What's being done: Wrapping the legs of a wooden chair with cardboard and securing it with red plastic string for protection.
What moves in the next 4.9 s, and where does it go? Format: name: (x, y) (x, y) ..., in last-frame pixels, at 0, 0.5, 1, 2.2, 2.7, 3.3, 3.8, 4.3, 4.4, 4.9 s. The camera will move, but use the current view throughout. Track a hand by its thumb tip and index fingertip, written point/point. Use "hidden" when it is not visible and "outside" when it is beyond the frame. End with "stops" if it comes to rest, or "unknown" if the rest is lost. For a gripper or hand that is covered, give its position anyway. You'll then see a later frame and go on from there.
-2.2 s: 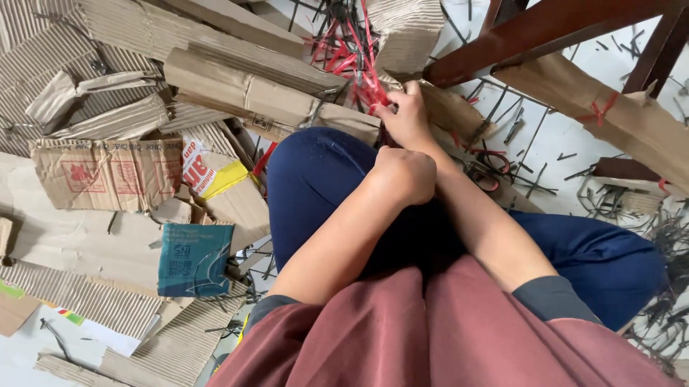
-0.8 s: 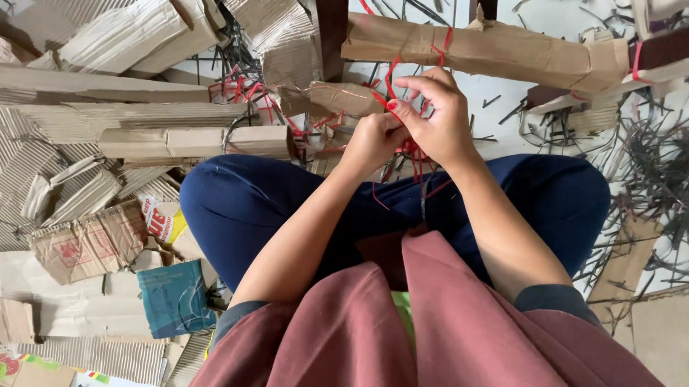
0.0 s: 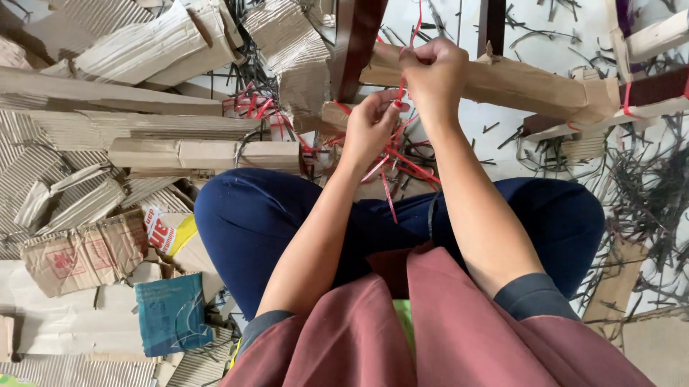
bundle of red plastic string: (396, 148) (387, 148) (394, 150) (382, 155) (379, 161) (379, 159) stops
left hand: (397, 108)/(401, 97) (391, 94)/(401, 94) (394, 110)/(381, 97) (369, 120)/(376, 118) (372, 119)/(379, 116) (378, 97)/(365, 73) (386, 104)/(369, 65) (383, 105)/(362, 56) (383, 104)/(362, 57) (380, 101)/(369, 65)
right hand: (406, 51)/(410, 62) (396, 64)/(386, 58) (388, 78)/(395, 51) (386, 74)/(378, 69) (403, 84)/(399, 80) (405, 92)/(398, 91) (394, 77)/(397, 64) (397, 77)/(397, 72) (397, 79)/(393, 75) (427, 81)/(412, 88)

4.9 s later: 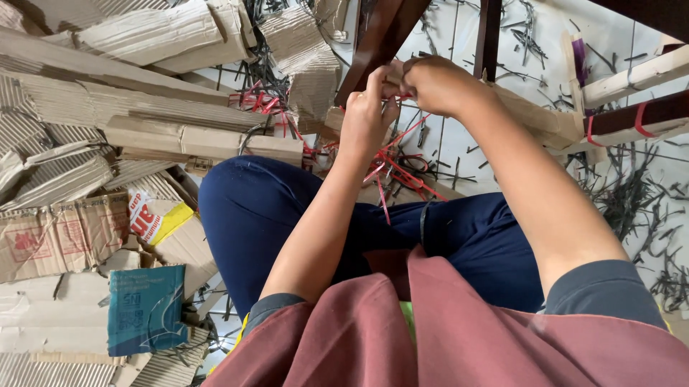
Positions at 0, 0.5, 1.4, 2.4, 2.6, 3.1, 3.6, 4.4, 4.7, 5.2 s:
left hand: (390, 104)/(388, 68) (400, 103)/(409, 95) (392, 115)/(401, 95) (402, 89)/(404, 87) (403, 81)/(406, 79) (401, 76)/(402, 61) (401, 86)/(402, 53) (412, 85)/(405, 73) (392, 103)/(396, 104) (396, 100)/(400, 87)
right hand: (429, 94)/(415, 99) (418, 88)/(411, 92) (411, 55)/(400, 50) (416, 75)/(420, 72) (430, 79)/(422, 42) (413, 80)/(410, 77) (421, 81)/(407, 74) (417, 77)/(407, 72) (422, 74)/(418, 68) (409, 106)/(410, 99)

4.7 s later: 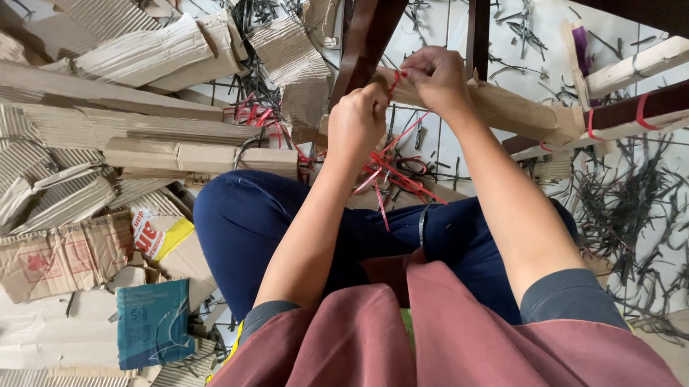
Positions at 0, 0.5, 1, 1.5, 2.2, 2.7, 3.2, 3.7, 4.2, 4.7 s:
bundle of red plastic string: (380, 164) (376, 150) (378, 163) (376, 168) (368, 165) (369, 160) (360, 161) (373, 168) (377, 157) (374, 162)
black-handled scissors: (407, 167) (407, 167) (404, 162) (443, 171) (419, 135) (427, 156) (431, 155) (439, 171) stops
single strand of red plastic string: hidden hidden hidden hidden hidden hidden hidden (412, 158) (445, 144) (499, 118)
left hand: (377, 107)/(381, 108) (385, 102)/(388, 89) (386, 114)/(390, 113) (371, 111)/(381, 115) (364, 121)/(376, 121) (362, 143)/(372, 138) (368, 159)/(378, 158) (392, 171)/(409, 172) (409, 175)/(420, 171) (435, 186)/(444, 183)
right hand: (409, 74)/(404, 69) (395, 108)/(394, 102) (415, 181)/(411, 169) (463, 196)/(466, 180) (452, 146)/(425, 169) (428, 166)/(434, 165) (450, 177)/(449, 162) (422, 163)/(418, 162) (455, 131)/(458, 133) (499, 120)/(498, 120)

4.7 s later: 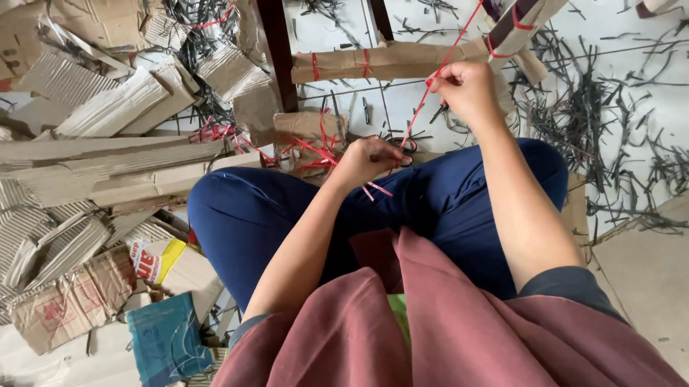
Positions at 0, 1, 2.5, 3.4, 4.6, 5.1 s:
bundle of red plastic string: (332, 159) (332, 128) stops
single strand of red plastic string: (431, 83) (409, 83) (410, 94) (404, 72) (411, 61) (410, 59)
left hand: (394, 165)/(401, 159) (389, 152)/(395, 144) (405, 116)/(411, 109) (393, 92)/(399, 73) (406, 68)/(398, 11) (404, 66)/(387, 6)
right hand: (434, 85)/(433, 86) (402, 94)/(411, 54) (410, 86)/(410, 69) (421, 71)/(420, 69) (422, 65)/(422, 67) (408, 52)/(411, 52)

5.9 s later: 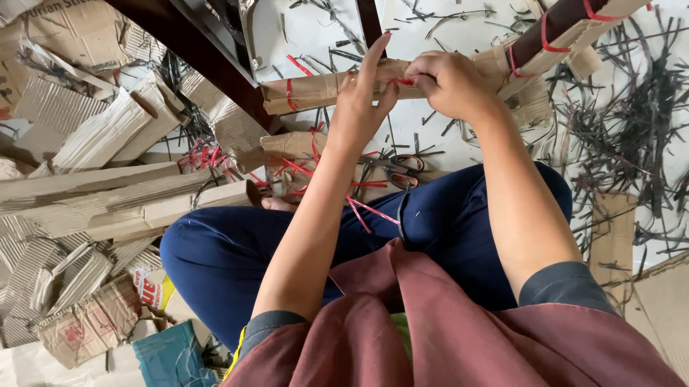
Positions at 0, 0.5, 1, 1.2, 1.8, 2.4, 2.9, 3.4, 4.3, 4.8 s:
left hand: (391, 89)/(383, 38) (386, 84)/(383, 42) (386, 85)/(389, 42) (382, 84)/(396, 49) (401, 105)/(410, 85) (392, 101)/(391, 64) (398, 97)/(399, 81) (394, 101)/(397, 98) (389, 101)/(391, 97) (382, 105)/(387, 104)
right hand: (420, 80)/(411, 80) (406, 78)/(400, 72) (419, 78)/(412, 76) (420, 75)/(413, 72) (423, 76)/(411, 74) (417, 77)/(412, 77) (416, 77)/(405, 77) (413, 70)/(408, 68) (412, 47)/(411, 51) (392, 40)/(388, 49)

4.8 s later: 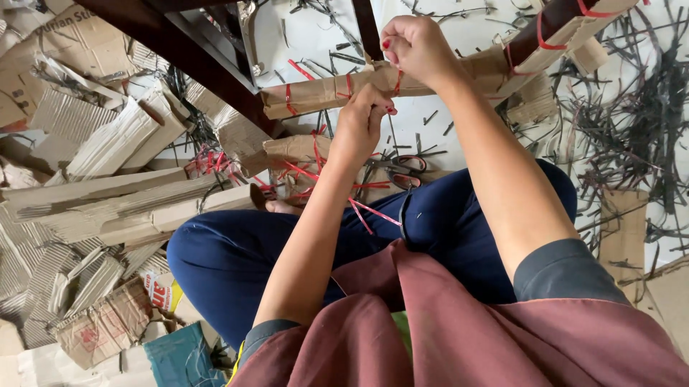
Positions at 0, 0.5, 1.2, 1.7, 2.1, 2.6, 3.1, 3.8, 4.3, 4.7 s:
single strand of red plastic string: (397, 84) (397, 80) (394, 70) (408, 70) (402, 71) stops
left hand: (380, 108)/(386, 107) (395, 98)/(396, 85) (388, 75)/(382, 66) (397, 79)/(405, 73) (391, 74)/(399, 62) (390, 74)/(401, 58) (400, 84)/(377, 22) (396, 79)/(390, 52) (405, 84)/(401, 70) (390, 76)/(392, 81)
right hand: (389, 43)/(386, 52) (385, 48)/(379, 54) (418, 61)/(415, 62) (412, 53)/(412, 53) (405, 80)/(409, 59) (414, 71)/(408, 63) (415, 68)/(410, 65) (420, 76)/(409, 77) (411, 68)/(405, 71) (419, 66)/(413, 69)

